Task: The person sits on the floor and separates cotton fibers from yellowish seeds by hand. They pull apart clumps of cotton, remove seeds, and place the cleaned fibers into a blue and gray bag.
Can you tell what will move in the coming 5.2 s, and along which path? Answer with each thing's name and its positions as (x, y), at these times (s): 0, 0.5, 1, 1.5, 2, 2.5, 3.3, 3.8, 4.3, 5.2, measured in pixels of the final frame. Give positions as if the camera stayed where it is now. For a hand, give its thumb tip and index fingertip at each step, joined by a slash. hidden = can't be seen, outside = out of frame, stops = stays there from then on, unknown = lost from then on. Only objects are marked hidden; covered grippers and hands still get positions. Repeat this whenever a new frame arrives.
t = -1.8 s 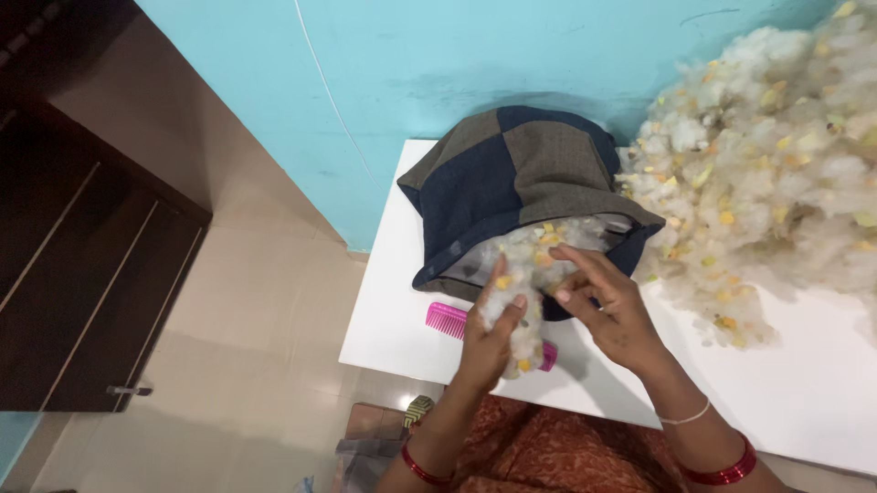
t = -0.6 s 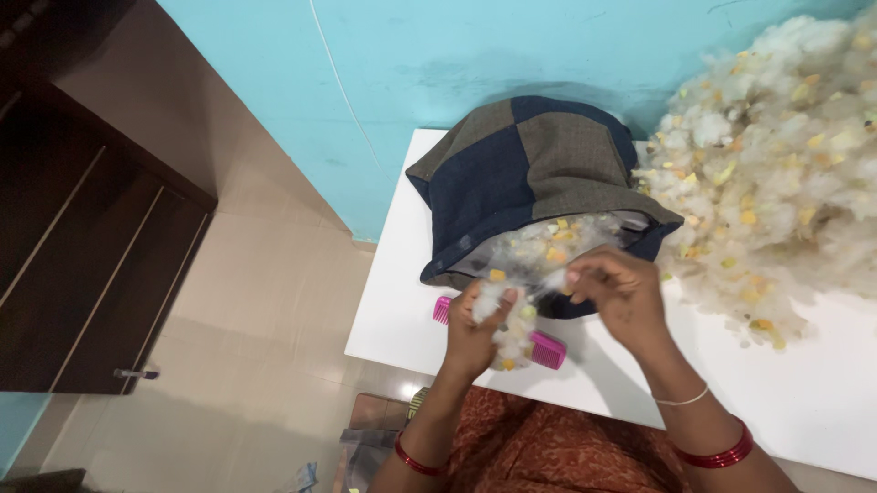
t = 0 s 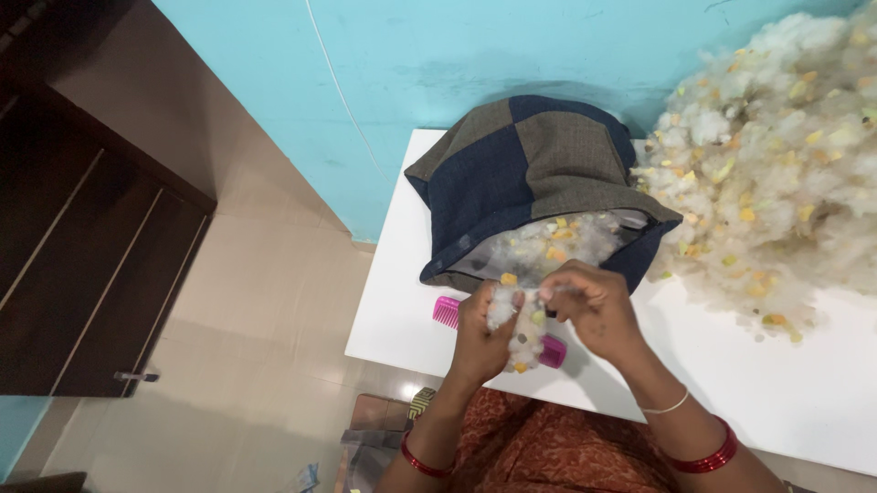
handful of white cotton with yellow bits: (519, 322) (517, 310) (517, 314) (492, 297) (494, 295) (520, 290) (538, 294) (530, 293) (513, 307) (488, 287)
left hand: (523, 298)/(519, 304) (524, 289)/(525, 286) (518, 320)/(521, 304) (508, 289)/(473, 261) (516, 289)/(482, 255) (541, 288)/(516, 255) (531, 287)/(536, 270) (527, 286)/(530, 262) (510, 286)/(514, 271) (486, 262)/(481, 261)
right hand: (546, 293)/(538, 295) (536, 321)/(522, 295) (551, 305)/(547, 297) (559, 275)/(596, 214) (533, 295)/(549, 250) (591, 252)/(590, 239) (576, 258)/(571, 257) (558, 280)/(551, 252) (615, 248)/(615, 238) (601, 255)/(597, 223)

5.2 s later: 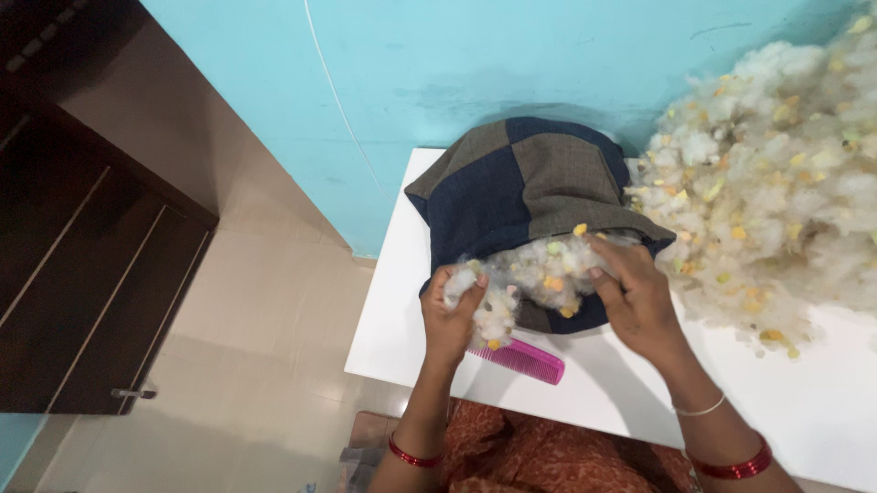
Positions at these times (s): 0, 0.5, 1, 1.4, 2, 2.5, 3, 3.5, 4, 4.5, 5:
handful of white cotton with yellow bits: (485, 303) (493, 303) (505, 310) (522, 311) (524, 321) (531, 324) (525, 311) (524, 313) (504, 300) (505, 313) (509, 315)
left hand: (484, 279)/(478, 278) (493, 280)/(483, 268) (511, 291)/(502, 278) (531, 301)/(522, 284) (529, 296)/(528, 291) (529, 294)/(523, 297) (523, 278)/(525, 256) (529, 305)/(526, 297) (500, 276)/(505, 276) (512, 304)/(504, 289) (524, 311)/(523, 294)
right hand: (594, 271)/(590, 241) (526, 323)/(533, 277) (535, 281)/(537, 263) (564, 292)/(561, 264) (569, 281)/(563, 272) (577, 286)/(574, 284) (539, 320)/(527, 303) (565, 294)/(564, 288) (528, 324)/(528, 299) (574, 275)/(573, 278) (534, 295)/(527, 294)

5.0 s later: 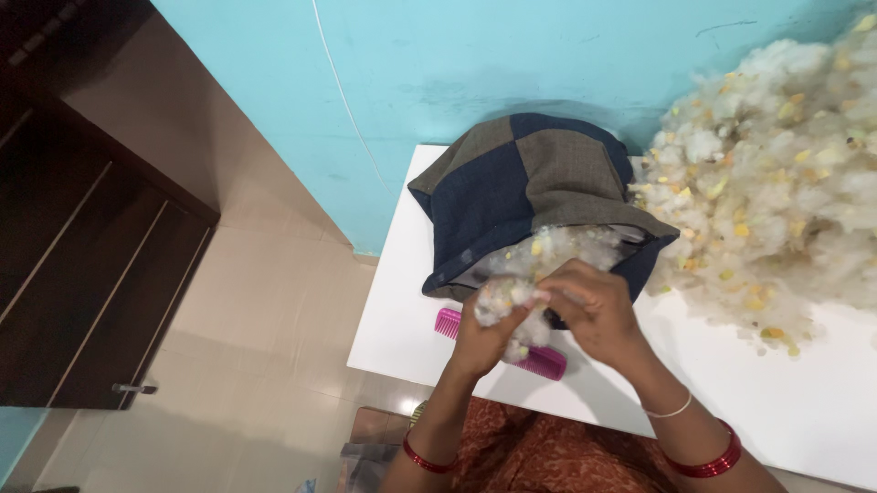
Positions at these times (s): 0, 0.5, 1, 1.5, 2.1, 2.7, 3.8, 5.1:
handful of white cotton with yellow bits: (514, 311) (476, 298) (486, 300) (503, 303) (504, 313) (522, 320) (522, 316) (530, 318)
left hand: (529, 307)/(528, 290) (481, 282)/(481, 276) (492, 287)/(492, 275) (502, 285)/(503, 271) (510, 306)/(507, 291) (541, 310)/(534, 294) (542, 305)/(540, 297) (541, 298)/(535, 302)
right hand: (539, 291)/(532, 290) (562, 289)/(591, 218) (527, 286)/(545, 256) (547, 323)/(544, 298) (587, 270)/(587, 275) (548, 298)/(543, 298) (576, 287)/(570, 275) (553, 300)/(543, 296)

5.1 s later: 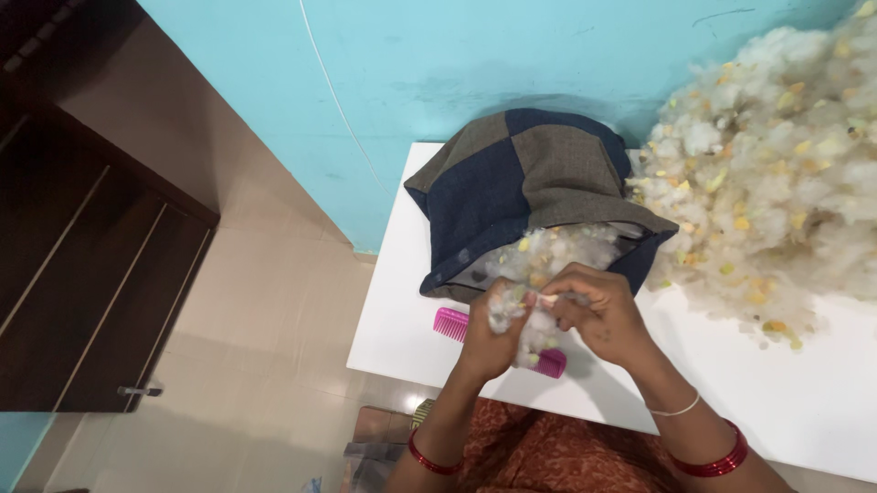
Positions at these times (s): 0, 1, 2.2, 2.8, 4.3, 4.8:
handful of white cotton with yellow bits: (525, 319) (488, 307) (507, 313) (516, 318) (524, 319) (503, 310)
left hand: (536, 298)/(530, 302) (492, 283)/(490, 280) (501, 287)/(498, 282) (515, 287)/(526, 295) (524, 290)/(523, 300) (498, 280)/(496, 287)
right hand: (548, 300)/(538, 296) (533, 295)/(554, 260) (592, 272)/(594, 284) (592, 272)/(589, 267) (610, 268)/(605, 266) (548, 313)/(570, 245)

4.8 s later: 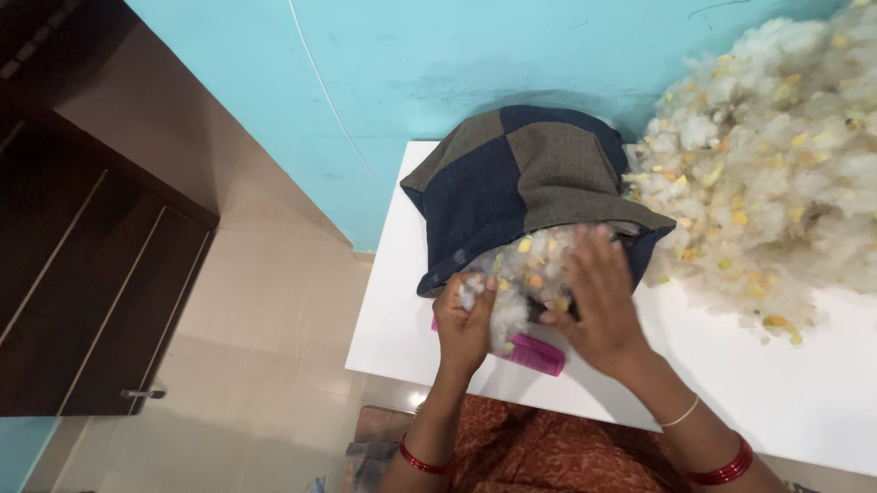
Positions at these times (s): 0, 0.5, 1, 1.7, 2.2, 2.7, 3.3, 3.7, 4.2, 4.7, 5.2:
handful of white cotton with yellow bits: (499, 311) (507, 313) (537, 333) (534, 316) (532, 296) (484, 287) (528, 302) (495, 294) (484, 291) (497, 298) (534, 316)
left hand: (493, 280)/(492, 288) (501, 288)/(495, 278) (525, 290)/(524, 300) (516, 277)/(518, 272) (551, 309)/(511, 252) (487, 280)/(490, 270) (531, 295)/(537, 295) (503, 286)/(496, 272) (491, 286)/(482, 278) (498, 291)/(496, 272) (539, 305)/(541, 297)
right hand: (543, 313)/(564, 244) (548, 277)/(556, 255) (535, 305)/(530, 296) (541, 331)/(534, 299) (546, 310)/(546, 306) (615, 263)/(616, 255) (573, 291)/(579, 284) (605, 269)/(603, 251) (578, 278)/(580, 274) (538, 292)/(544, 263) (548, 301)/(536, 284)

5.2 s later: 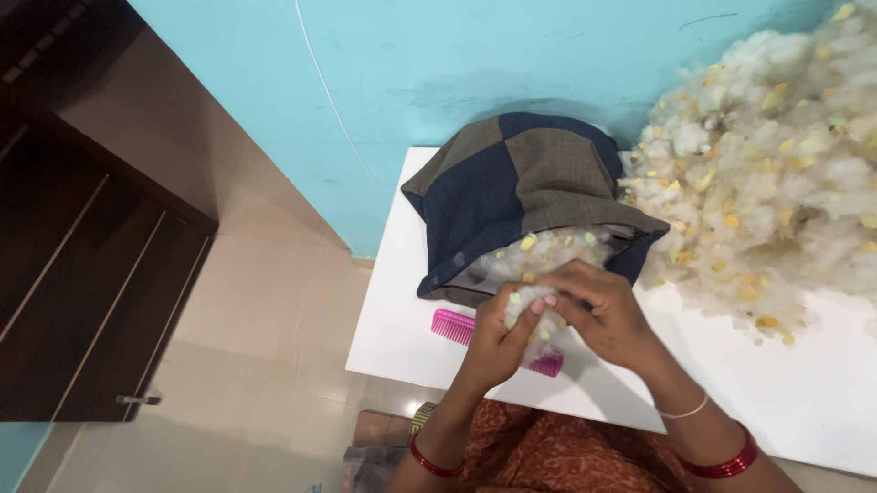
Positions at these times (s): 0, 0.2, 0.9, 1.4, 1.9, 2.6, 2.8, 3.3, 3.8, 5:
handful of white cotton with yellow bits: (534, 315) (518, 309) (517, 305) (527, 305) (534, 305) (527, 301) (542, 323) (497, 311) (490, 307) (536, 321)
left hand: (540, 304)/(542, 297) (517, 294)/(525, 297) (518, 286)/(524, 293) (526, 290)/(527, 291) (522, 284)/(528, 279) (521, 290)/(527, 277) (539, 305)/(533, 301) (493, 287)/(499, 291) (480, 282)/(485, 283) (531, 301)/(531, 313)
right hand: (549, 301)/(537, 283) (580, 272)/(578, 277) (553, 295)/(547, 299) (550, 309)/(542, 298) (541, 311)/(533, 277) (588, 282)/(582, 268) (551, 314)/(542, 307) (612, 270)/(617, 263) (530, 332)/(554, 251) (556, 298)/(547, 290)

